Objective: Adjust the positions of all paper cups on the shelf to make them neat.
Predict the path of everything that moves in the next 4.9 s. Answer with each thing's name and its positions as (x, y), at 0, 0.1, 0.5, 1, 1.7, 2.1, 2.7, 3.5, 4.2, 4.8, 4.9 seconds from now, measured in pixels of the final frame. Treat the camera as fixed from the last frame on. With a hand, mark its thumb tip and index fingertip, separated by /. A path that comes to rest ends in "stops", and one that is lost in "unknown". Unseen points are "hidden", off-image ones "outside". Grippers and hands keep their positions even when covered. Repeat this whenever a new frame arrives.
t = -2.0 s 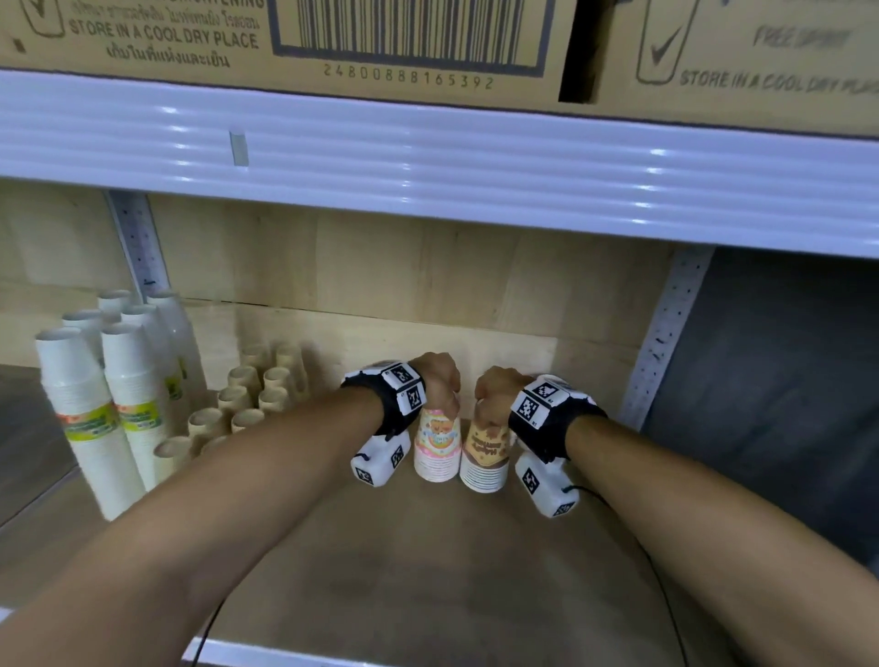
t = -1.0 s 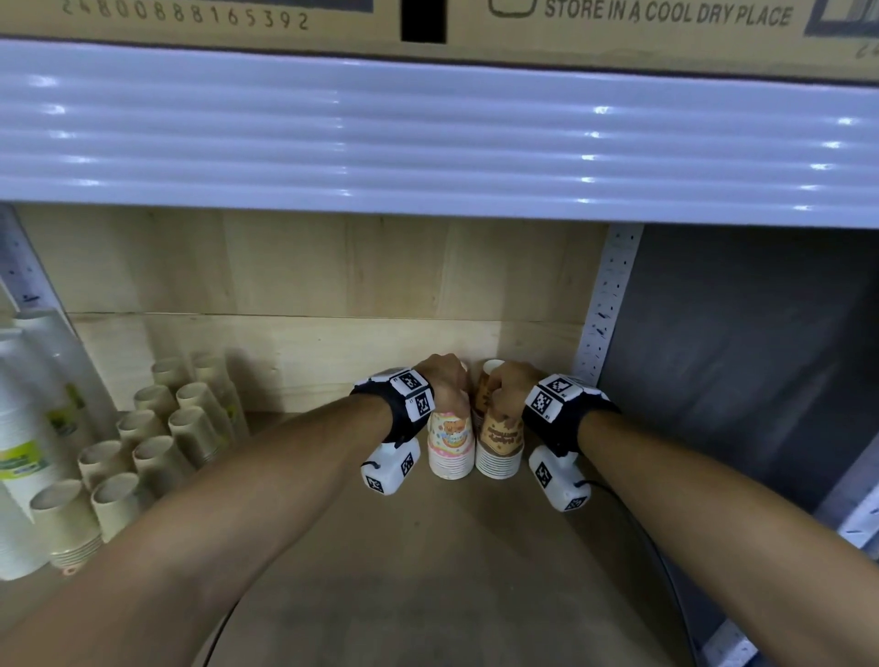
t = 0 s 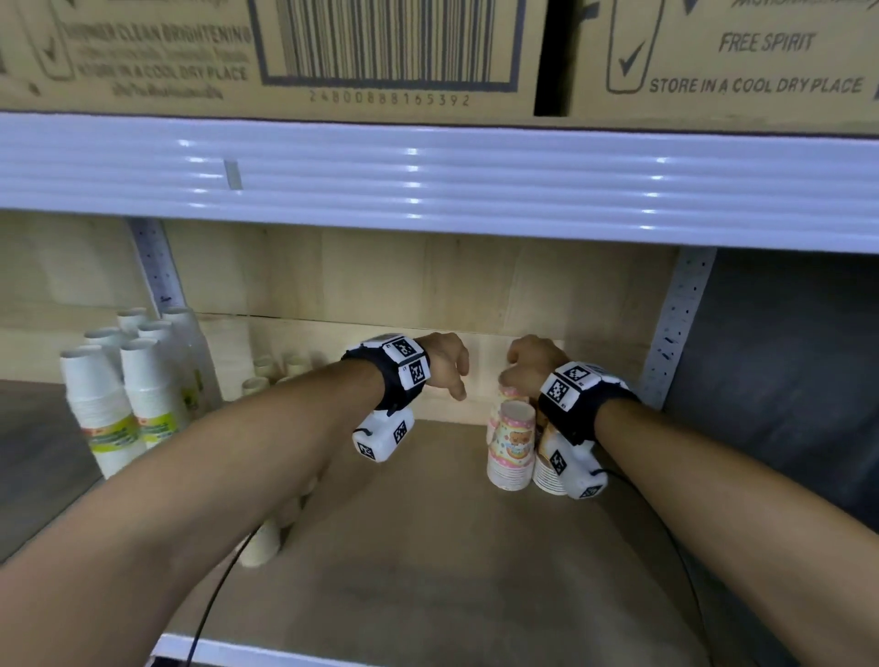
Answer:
tan paper cup stack: (194, 478) (194, 478) (194, 478) (194, 478) (183, 538) (202, 544) (333, 454) (389, 397) (388, 397) (363, 395) (363, 395)
tan paper cup stack: (260, 542) (260, 542) (260, 542) (260, 542) (230, 533) (259, 533) (380, 453) (422, 401) (421, 402) hidden hidden
left hand: (464, 392)/(465, 369) (434, 392)/(436, 371) (292, 407)/(301, 387) (189, 463)/(199, 441) (191, 481)/(204, 461) (221, 481)/(230, 460) (348, 403)/(353, 391) (404, 361)/(404, 356) (405, 364)/(409, 353) (317, 368)/(326, 345) (290, 374)/(300, 355)
right hand: (498, 384)/(508, 367) (467, 379)/(479, 363) (329, 401)/(333, 388) (208, 463)/(221, 447) (215, 477)/(214, 470) (251, 481)/(251, 472) (382, 408)/(379, 393) (433, 365)/(425, 356) (425, 361)/(425, 348) (333, 371)/(339, 355) (311, 380)/(315, 366)

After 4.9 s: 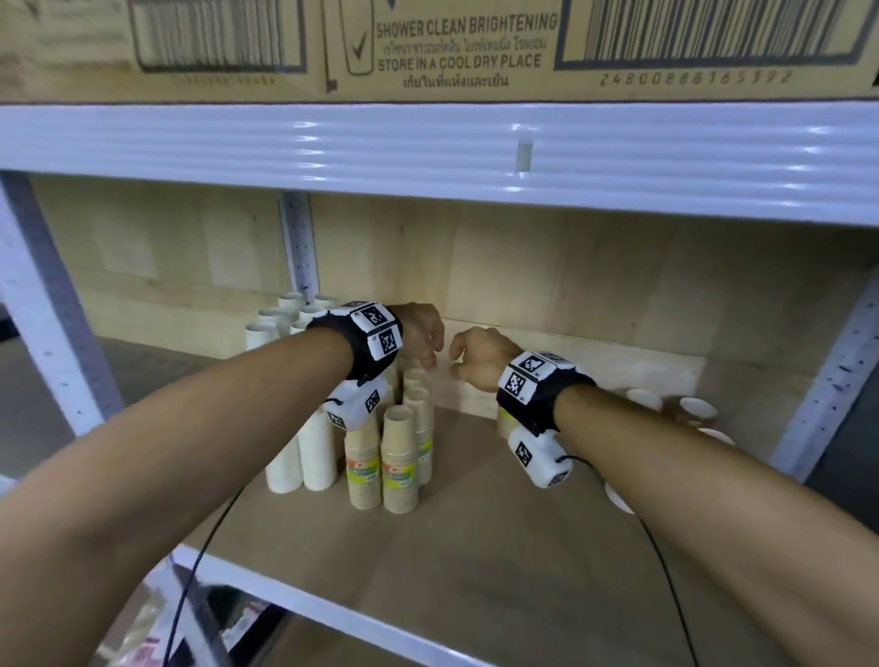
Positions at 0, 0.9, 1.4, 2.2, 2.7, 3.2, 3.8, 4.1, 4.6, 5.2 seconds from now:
tan paper cup stack: (363, 466) (345, 473) (365, 485) (473, 425) (487, 384) (492, 376) (477, 359) stops
tan paper cup stack: (400, 463) (385, 478) (409, 488) (532, 450) (544, 413) (542, 404) (540, 394) (514, 393) stops
left hand: (430, 364)/(436, 347) (364, 429)/(370, 414) (391, 432)/(399, 416) (480, 383)/(488, 370) (487, 364)/(487, 360) (489, 363)/(489, 358) (488, 346)/(484, 333) (453, 330)/(449, 311) (383, 367)/(378, 359) (385, 400)/(384, 391)
right hand: (448, 373)/(450, 360) (385, 435)/(384, 416) (408, 438)/(416, 424) (532, 412)/(543, 401) (549, 391)/(557, 391) (542, 391)/(547, 385) (537, 376)/(544, 377) (498, 363)/(507, 356) (411, 388)/(423, 378) (399, 411)/(411, 404)

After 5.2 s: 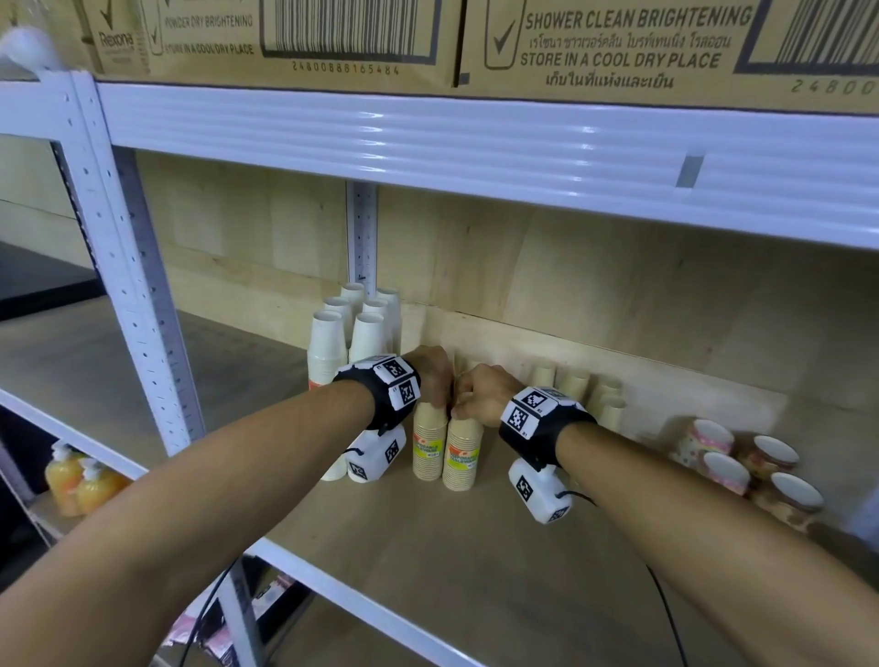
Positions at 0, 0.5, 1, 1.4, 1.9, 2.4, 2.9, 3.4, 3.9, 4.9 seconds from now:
tan paper cup stack: (429, 441) (434, 447) (489, 439) (523, 419) (531, 423) (533, 423) (531, 422) hidden hidden hidden
tan paper cup stack: (461, 451) (471, 455) (536, 443) (557, 431) (562, 434) (563, 434) (562, 438) hidden hidden hidden
tan paper cup stack: hidden hidden hidden (453, 421) (453, 421) (453, 421) (453, 421) (453, 421) (445, 422) (524, 450)
tan paper cup stack: hidden hidden (477, 428) (477, 428) (477, 428) (477, 428) (477, 428) (477, 428) (476, 429) (564, 466)
left hand: (438, 402)/(436, 392) (444, 408)/(445, 397) (505, 398)/(506, 389) (536, 383)/(536, 368) (545, 391)/(542, 379) (550, 385)/(546, 372) (507, 350)/(503, 337) (457, 369)/(448, 364) (449, 386)/(449, 386) (535, 410)/(538, 399)
right hand: (452, 414)/(464, 408) (465, 417)/(479, 408) (532, 409)/(546, 399) (555, 402)/(571, 394) (560, 401)/(567, 399) (558, 399)/(572, 398) (517, 361)/(525, 347) (457, 391)/(466, 389) (465, 397)/(467, 390) (562, 423)/(569, 427)

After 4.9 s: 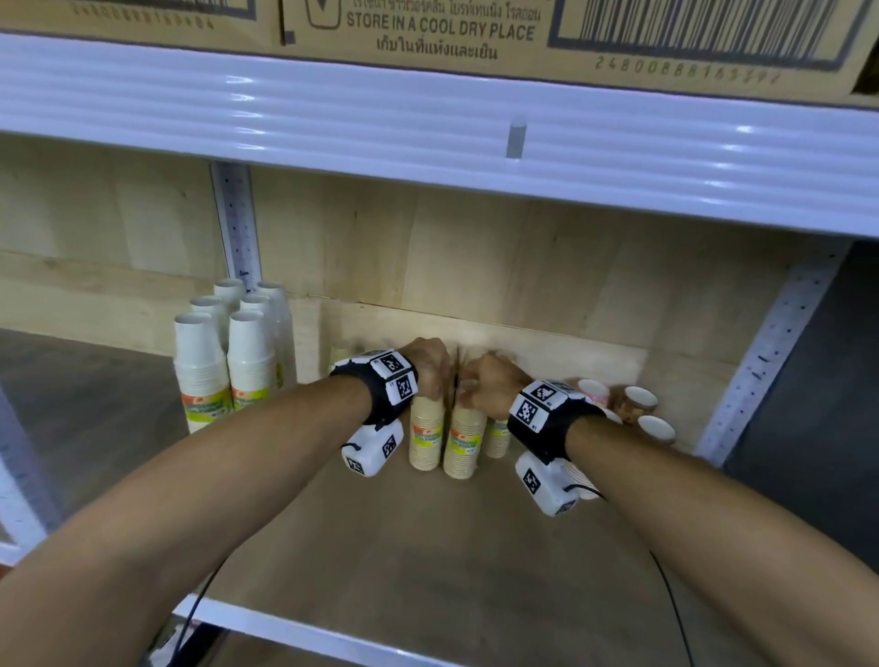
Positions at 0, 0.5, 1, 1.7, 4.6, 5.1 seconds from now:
tan paper cup stack: (343, 358) (343, 358) (343, 358) (343, 358) hidden (463, 459)
tan paper cup stack: hidden (366, 360) (366, 360) (366, 360) (501, 448) (501, 446)
left hand: (437, 392)/(440, 381) (445, 394)/(448, 381) (436, 359)/(435, 343) (361, 332)/(354, 320) unknown
right hand: (463, 401)/(469, 404) (466, 398)/(470, 398) (437, 373)/(456, 373) (371, 341)/(381, 318) (510, 412)/(516, 409) (506, 400)/(505, 390)

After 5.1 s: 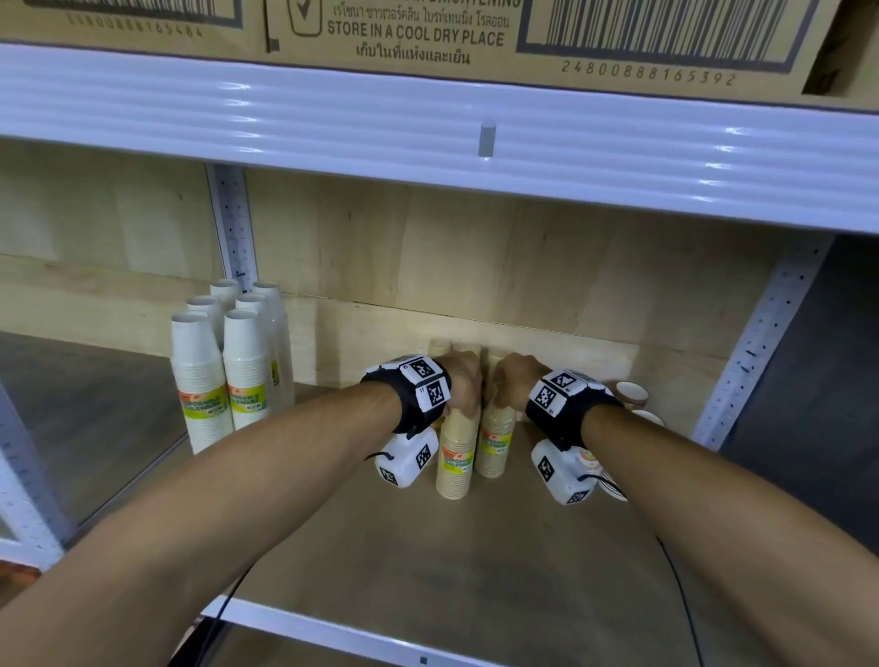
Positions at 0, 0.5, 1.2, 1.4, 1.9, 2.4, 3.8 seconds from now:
tall white paper cup stack: (202, 395) (202, 395) (202, 395) (202, 395) (187, 415) (194, 418) (342, 329)
tall white paper cup stack: (247, 391) (247, 391) (247, 391) (247, 391) (230, 408) (233, 413) (368, 328)
left hand: (469, 411)/(465, 397) (467, 396)/(461, 380) (268, 280)/(253, 272) (218, 298)/(205, 291) (205, 336)/(214, 324) (222, 334)/(231, 322) (357, 282)/(373, 279)
right hand: (499, 396)/(498, 386) (488, 374)/(504, 373) (300, 311)/(315, 303) (236, 309)/(264, 302) (218, 335)/(229, 312) (237, 339)/(249, 316) (378, 302)/(390, 283)

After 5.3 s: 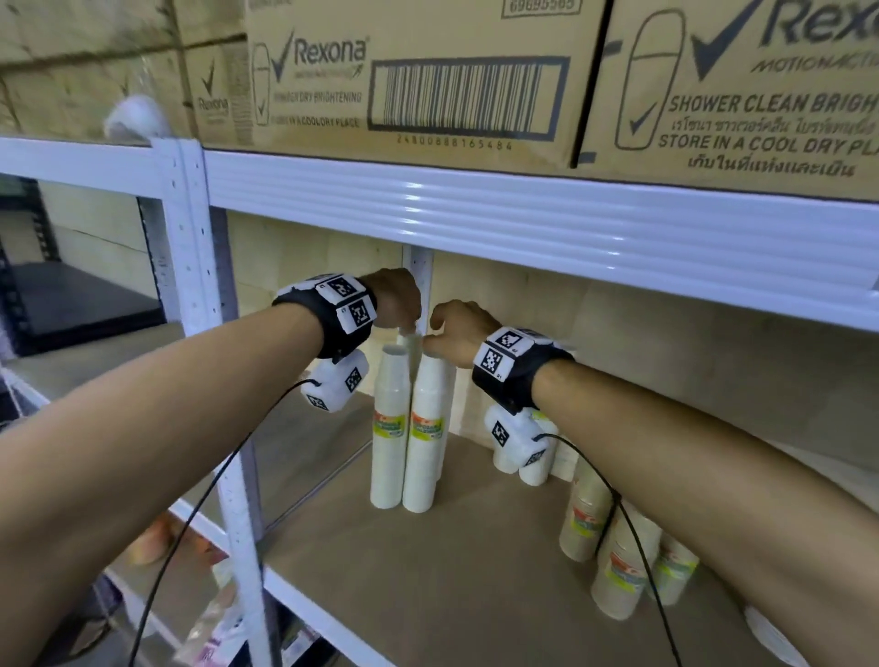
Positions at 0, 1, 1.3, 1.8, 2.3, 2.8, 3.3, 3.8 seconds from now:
tall white paper cup stack: (389, 428) (386, 436) (408, 443) (473, 433) (498, 416) (502, 413) (490, 421) (490, 421)
tall white paper cup stack: (424, 430) (423, 437) (444, 445) (509, 440) (526, 418) (528, 412) (497, 422) (497, 422)
left hand: (412, 323)/(402, 322) (407, 365)/(413, 353) (431, 369)/(439, 356) (496, 365)/(506, 353) (516, 358)/(529, 345) (523, 357)/(534, 343) (516, 328)/(525, 313) (435, 323)/(439, 303)
right hand: (426, 341)/(438, 340) (424, 371)/(431, 358) (450, 372)/(456, 358) (518, 376)/(526, 360) (541, 372)/(549, 354) (546, 369)/(550, 352) (523, 341)/(540, 319) (436, 338)/(456, 307)

